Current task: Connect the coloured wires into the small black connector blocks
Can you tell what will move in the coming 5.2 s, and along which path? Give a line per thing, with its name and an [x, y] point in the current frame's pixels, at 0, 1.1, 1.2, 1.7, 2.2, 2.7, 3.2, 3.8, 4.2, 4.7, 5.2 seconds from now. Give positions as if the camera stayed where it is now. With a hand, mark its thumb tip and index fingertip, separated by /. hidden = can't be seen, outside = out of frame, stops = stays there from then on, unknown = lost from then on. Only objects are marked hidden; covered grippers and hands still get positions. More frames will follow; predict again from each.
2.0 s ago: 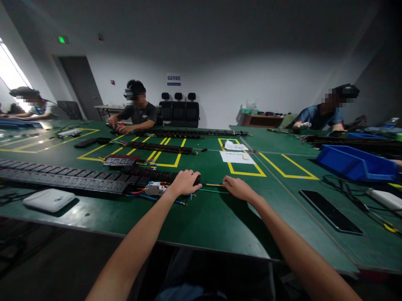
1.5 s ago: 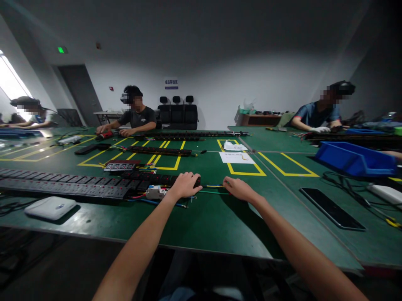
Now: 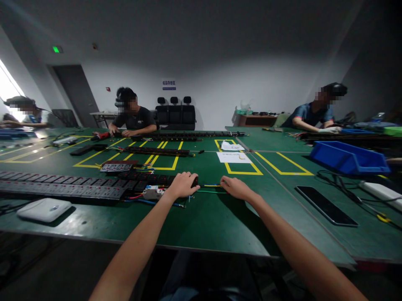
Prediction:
right hand: [222, 183]/[221, 186] [222, 183]/[222, 186] [222, 183]/[221, 185] [221, 181]/[219, 178] [222, 180]/[226, 184] [215, 181]/[221, 187] [215, 179]/[220, 185] [217, 177]/[222, 183] [228, 175]/[233, 182] [226, 194]/[228, 193] [221, 180]/[225, 182]

